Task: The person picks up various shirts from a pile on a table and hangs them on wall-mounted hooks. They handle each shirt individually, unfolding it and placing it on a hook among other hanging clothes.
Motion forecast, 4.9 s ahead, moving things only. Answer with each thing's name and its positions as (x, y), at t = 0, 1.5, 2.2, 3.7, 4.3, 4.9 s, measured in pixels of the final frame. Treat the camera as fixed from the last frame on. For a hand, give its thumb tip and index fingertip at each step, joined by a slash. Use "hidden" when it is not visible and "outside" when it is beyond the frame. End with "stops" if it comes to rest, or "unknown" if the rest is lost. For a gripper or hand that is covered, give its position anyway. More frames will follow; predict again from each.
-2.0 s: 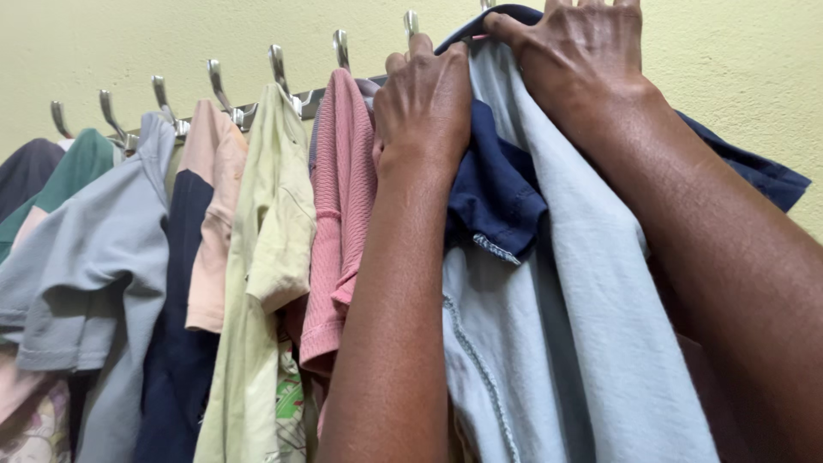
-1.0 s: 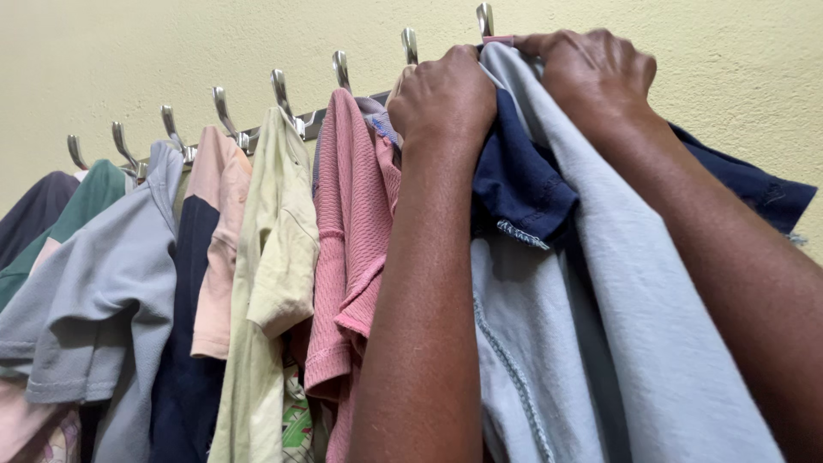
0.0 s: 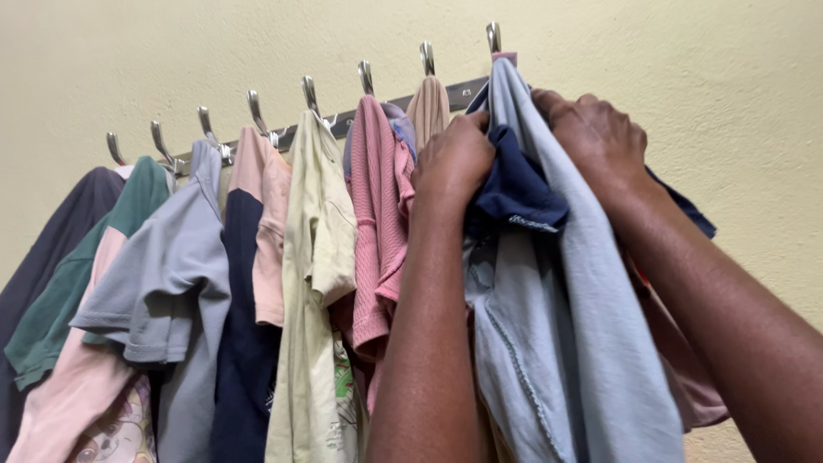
light blue shirt with navy sleeves: (559, 283) (573, 283) (578, 266) (625, 321) (633, 308) (618, 348)
left hand: (481, 140)/(490, 115) (485, 227)/(516, 213) (532, 445)/(531, 433) outside outside outside
right hand: (546, 133)/(538, 98) (577, 194)/(621, 195) (625, 219)/(651, 225) outside outside outside

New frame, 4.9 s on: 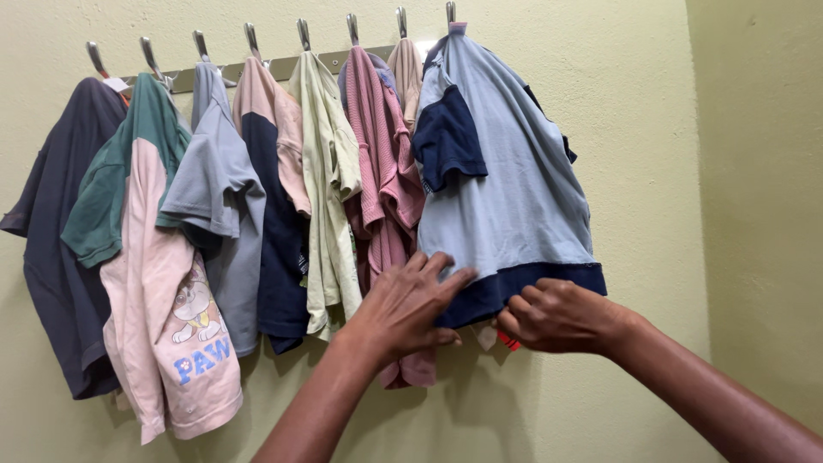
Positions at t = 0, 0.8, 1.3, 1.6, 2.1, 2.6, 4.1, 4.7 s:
light blue shirt with navy sleeves: (502, 180) (502, 177) (505, 166) (500, 186) (502, 219) (562, 259) stops
left hand: (453, 337)/(469, 271) (462, 262)/(468, 246) (497, 281)/(508, 256) (428, 223)/(429, 215) (498, 346)/(501, 305) (650, 402)/(623, 364) unknown
right hand: (508, 325)/(529, 319) (534, 212)/(516, 222) (517, 226)/(509, 253) (516, 316)/(522, 343) (538, 347)/(552, 359) (634, 371)/(649, 380) unknown

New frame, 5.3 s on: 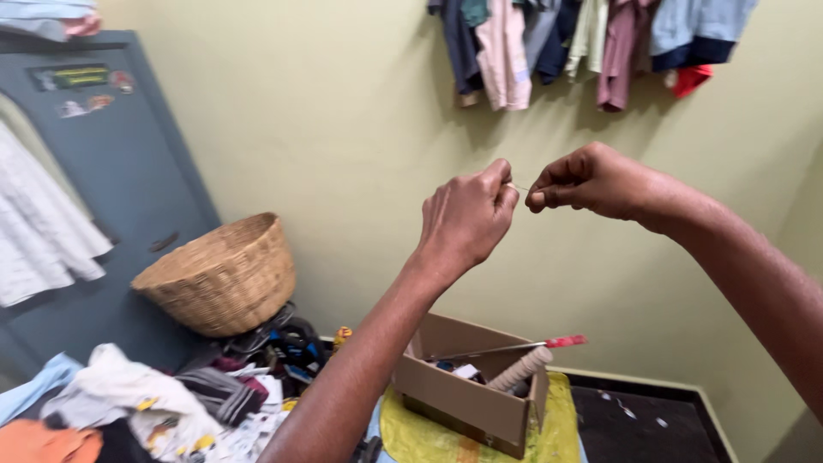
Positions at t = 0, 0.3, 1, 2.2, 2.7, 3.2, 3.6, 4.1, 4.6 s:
cream printed T-shirt: (144, 396) (144, 396) (144, 396) (144, 396) (144, 396) (123, 406) (207, 414) (210, 425) (209, 422)
thin loose thread: (522, 189) (402, 219) hidden hidden hidden hidden hidden hidden hidden
left hand: (508, 189)/(502, 189) (378, 241)/(376, 244) (21, 309)/(51, 316) (39, 297)/(49, 311) (59, 330)/(71, 327) (98, 417)/(97, 410) (123, 399)/(126, 398) (113, 391)/(114, 391) (129, 393)/(127, 396)
right hand: (536, 203)/(531, 203) (428, 206)/(430, 205) (31, 288)/(52, 286) (248, 273)/(243, 252) (163, 349)/(172, 327) (123, 417)/(135, 388) (225, 413)/(237, 404) (234, 403)/(242, 414) (260, 370)/(256, 379)

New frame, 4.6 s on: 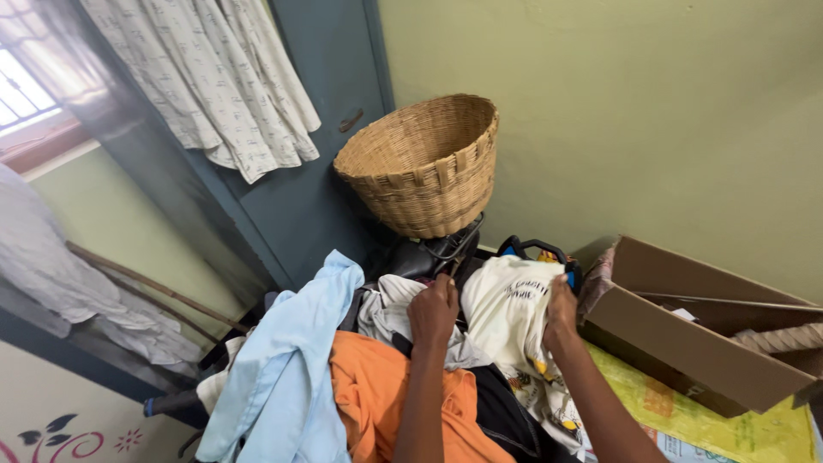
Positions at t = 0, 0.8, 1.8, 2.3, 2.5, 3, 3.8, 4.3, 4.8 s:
cream printed T-shirt: (514, 322) (509, 284) (550, 344) (660, 292) (712, 299) outside outside outside outside
left hand: (452, 284)/(447, 286) (452, 283)/(451, 288) (529, 284)/(533, 274) (658, 213)/(653, 184) (734, 177)/(718, 163) outside outside outside outside
right hand: (564, 274)/(545, 280) (486, 283)/(484, 283) (566, 253)/(536, 243) (682, 173)/(683, 171) (754, 171)/(754, 165) outside outside outside outside

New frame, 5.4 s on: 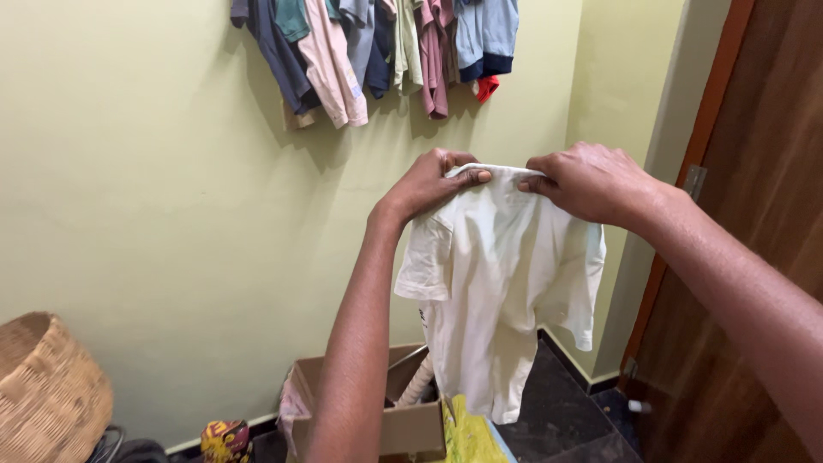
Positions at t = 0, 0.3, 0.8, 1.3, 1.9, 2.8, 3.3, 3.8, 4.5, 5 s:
cream printed T-shirt: (495, 283) (502, 240) (532, 203) (583, 189) (547, 167) (493, 116) (445, 107) (425, 109) (425, 87) (433, 66)
left hand: (489, 179)/(482, 176) (502, 145)/(488, 138) (526, 119)/(522, 116) (530, 148)/(547, 136) (501, 114)/(513, 112) (451, 83)/(460, 74) (416, 57)/(411, 72) (381, 50)/(381, 53) (392, 40)/(403, 32) (411, 11)/(415, 4)
right hand: (525, 192)/(539, 189) (546, 172)/(546, 161) (567, 125)/(574, 126) (570, 99)/(573, 100) (562, 94)/(566, 96) (505, 53)/(511, 64) (444, 31)/(440, 40) (425, 54)/(420, 46) (437, 38)/(422, 36) (444, 5)/outside

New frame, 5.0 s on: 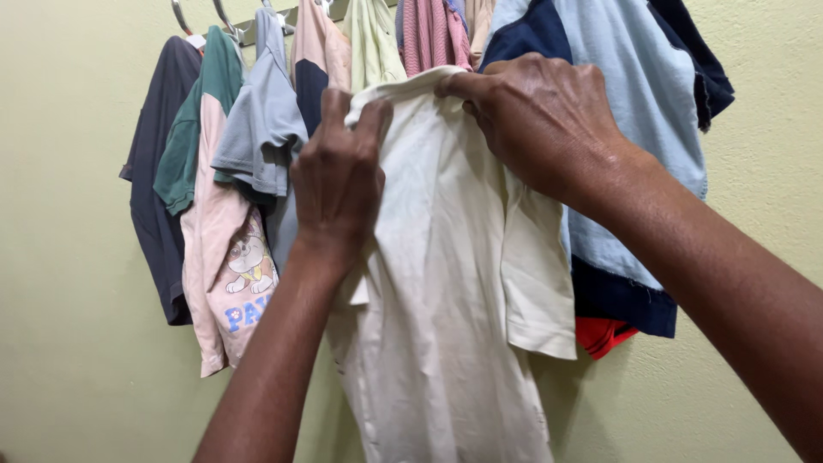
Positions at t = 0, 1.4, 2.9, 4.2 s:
cream printed T-shirt: (444, 270) (437, 171) (503, 138) (527, 121)
left hand: (365, 124)/(379, 104) outside outside outside
right hand: (480, 95)/(443, 83) outside outside outside

